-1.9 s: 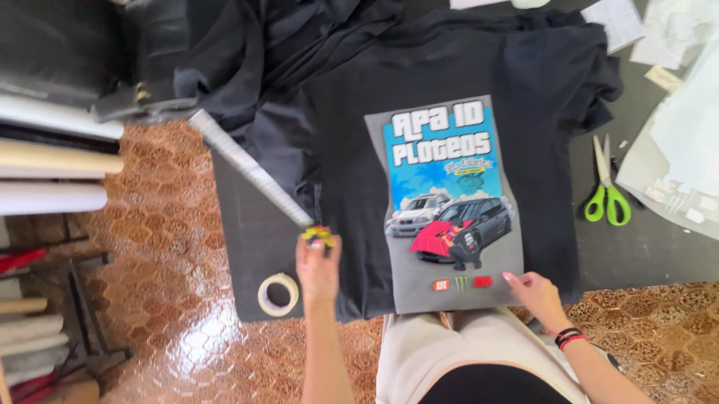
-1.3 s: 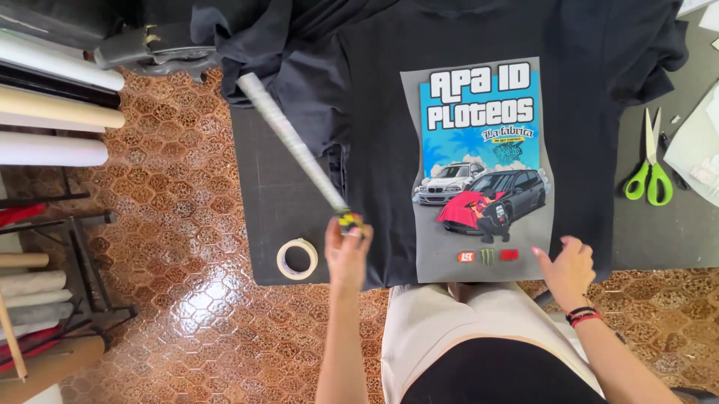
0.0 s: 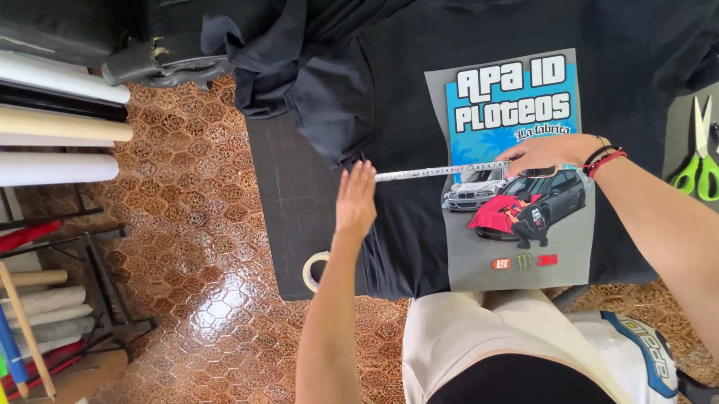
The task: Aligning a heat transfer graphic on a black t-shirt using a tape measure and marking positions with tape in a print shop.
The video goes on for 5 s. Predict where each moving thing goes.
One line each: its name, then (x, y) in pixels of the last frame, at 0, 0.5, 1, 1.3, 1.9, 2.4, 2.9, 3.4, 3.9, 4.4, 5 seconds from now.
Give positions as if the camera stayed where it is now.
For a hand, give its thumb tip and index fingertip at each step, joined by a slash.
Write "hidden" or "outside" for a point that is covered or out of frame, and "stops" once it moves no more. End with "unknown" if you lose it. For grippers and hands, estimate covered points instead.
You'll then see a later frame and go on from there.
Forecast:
yellow and black tape measure: (526, 167) (513, 158) (517, 155) (516, 153) (515, 155) (512, 153) (512, 152) (512, 150) (494, 232) (473, 206) (509, 171)
car graphic heat transfer sheet: (515, 173) (515, 173) (511, 173) (507, 173) (500, 177) (497, 172) stops
left hand: (365, 190)/(373, 168) (389, 196)/(386, 176) (446, 196)/(440, 204) (441, 195)/(437, 203) (434, 198)/(433, 204) (436, 194)/(423, 194) (439, 174)/(433, 183) (438, 174)/(431, 183) (498, 218)/(484, 211) (488, 212)/(480, 197) (528, 180)/(513, 170)
right hand: (503, 173)/(495, 165) (490, 168)/(500, 160) (490, 162)/(502, 157) (490, 162)/(501, 156) (488, 164)/(500, 157) (486, 163)/(498, 157) (486, 163)/(498, 155) (488, 162)/(499, 153) (495, 223)/(484, 210) (669, 92)/(653, 108) (698, 102)/(692, 110)

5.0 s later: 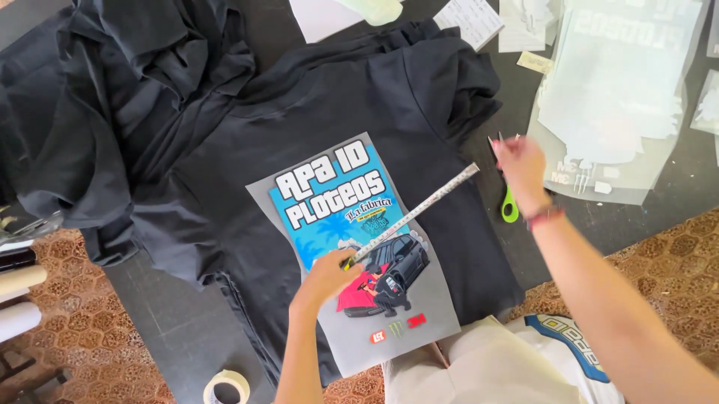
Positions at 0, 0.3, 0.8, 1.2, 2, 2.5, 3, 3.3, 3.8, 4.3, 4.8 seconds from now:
yellow and black tape measure: (348, 261) (333, 244) (338, 232) stops
left hand: (362, 269)/(357, 254) (356, 254)/(348, 243) (360, 242)/(351, 234) (352, 225)/(343, 230) (360, 218)/(335, 215) (358, 216)/(336, 214) (358, 218)/(336, 215) (359, 218)/(336, 216) (358, 219)/(337, 217) stops
right hand: (493, 146)/(495, 150) (481, 181)/(477, 177) (468, 174)/(469, 172) (466, 174)/(468, 175) (417, 213)/(419, 210) (407, 214)/(414, 214) (406, 214)/(414, 215) (405, 214)/(414, 216) (405, 214)/(413, 216) (466, 189)/(478, 181) (471, 181)/(460, 167)

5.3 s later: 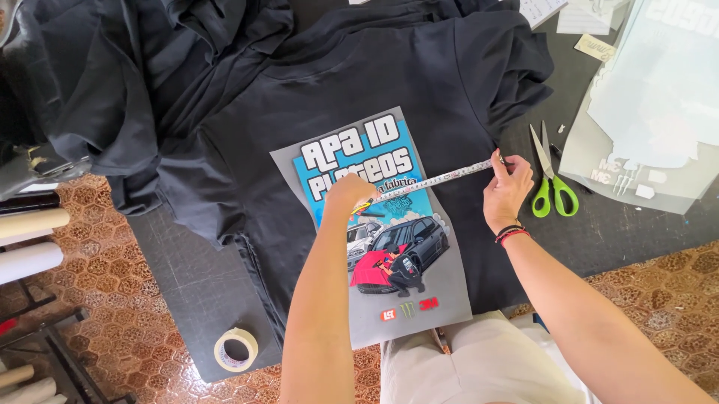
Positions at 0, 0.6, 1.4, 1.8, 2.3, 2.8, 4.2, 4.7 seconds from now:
yellow and black tape measure: (361, 204) (354, 215) (365, 276) (340, 241) (344, 226) (372, 212) outside (178, 346)
left hand: (377, 198)/(361, 193) (379, 201)/(368, 199) (311, 275)/(298, 256) (266, 278)/(262, 260) (283, 257)/(271, 237) (285, 258)/(273, 237) (281, 334)/(284, 324) (234, 294)/(214, 292)
right hand: (502, 169)/(492, 152) (510, 166)/(504, 146) (384, 257)/(381, 242) (363, 224)/(363, 219) (360, 217)/(369, 211) (366, 202)/(386, 197) (274, 349)/(283, 324) (377, 319)/(372, 305)

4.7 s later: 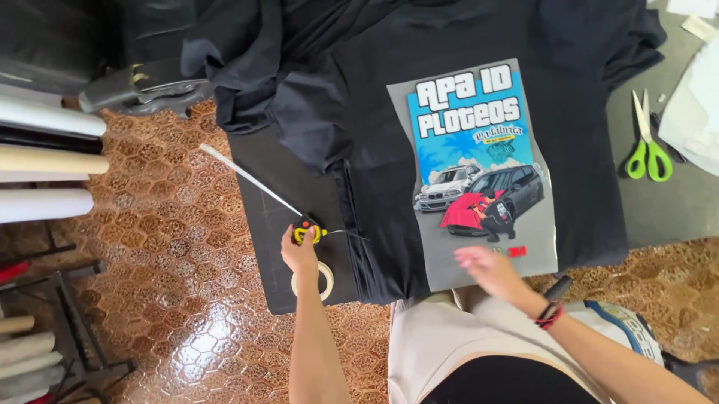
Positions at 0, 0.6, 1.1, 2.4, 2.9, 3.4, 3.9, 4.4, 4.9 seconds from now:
roll of masking tape: (318, 281) (319, 287) (561, 279) hidden hidden (329, 266) (324, 272) stops
small piece of masking tape: hidden hidden hidden hidden hidden (666, 119) (608, 163) (580, 144) (560, 131)
left hand: (312, 228)/(290, 226) (335, 288)/(330, 288) (544, 297)/(533, 285) unknown
right hand: (464, 260)/(457, 248) (574, 236)/(573, 230) (586, 251)/(545, 218) (540, 237)/(545, 243) outside (641, 156)/(685, 107) (558, 218)/(637, 157) (555, 196)/(557, 199) (537, 191)/(545, 191)

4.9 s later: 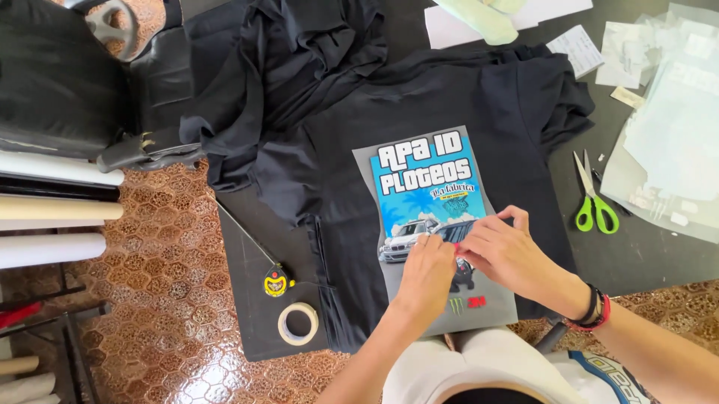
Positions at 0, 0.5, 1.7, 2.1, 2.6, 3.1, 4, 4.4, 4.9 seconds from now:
small piece of masking tape: (479, 199) (476, 187) (419, 139) (418, 140) (414, 139) (414, 145) hidden hidden (409, 129)
left hand: (445, 273)/(446, 267) (403, 196)/(406, 193) (448, 181)/(424, 169) (448, 180)/(424, 168) (447, 178)/(423, 168) (447, 179)/(424, 168) (436, 182)/(425, 175) (428, 183)/(421, 169) (381, 243)/(380, 239)
right hand: (464, 251)/(468, 253) (478, 186)/(478, 183) (412, 132)/(415, 136) (411, 132)/(415, 136) (410, 131)/(412, 136) (411, 138)/(413, 137) (399, 155)/(391, 137) (417, 148)/(407, 131) (507, 297)/(501, 272)

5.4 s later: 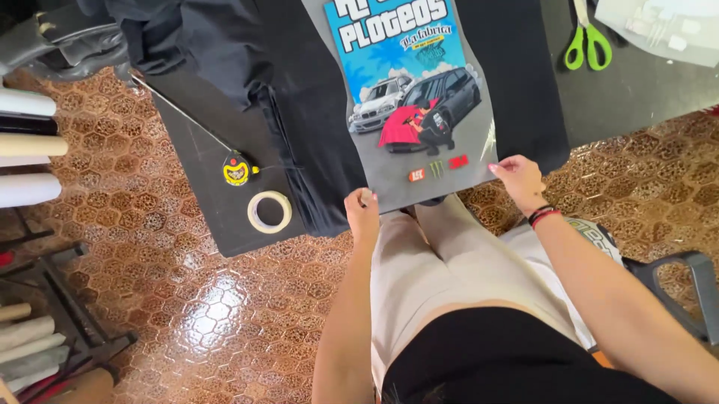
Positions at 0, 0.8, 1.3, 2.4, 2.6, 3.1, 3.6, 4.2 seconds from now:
black t-shirt: (404, 73) (403, 79) (407, 80) (407, 69) (409, 75) (397, 58) (398, 50) (398, 50)
small piece of masking tape: hidden hidden hidden hidden hidden hidden (422, 118) (476, 196)
left hand: (371, 196)/(366, 191) (335, 222)/(321, 231) (315, 232)/(312, 238) (315, 63)/(298, 62) (310, 51)/(287, 44) (297, 11)/(266, 0) (410, 114)/(421, 94) (402, 190)/(394, 168)
right hand: (490, 164)/(500, 165) (546, 161)/(569, 161) (570, 161)/(581, 164) outside outside outside (418, 136)/(418, 133) (484, 201)/(485, 196)

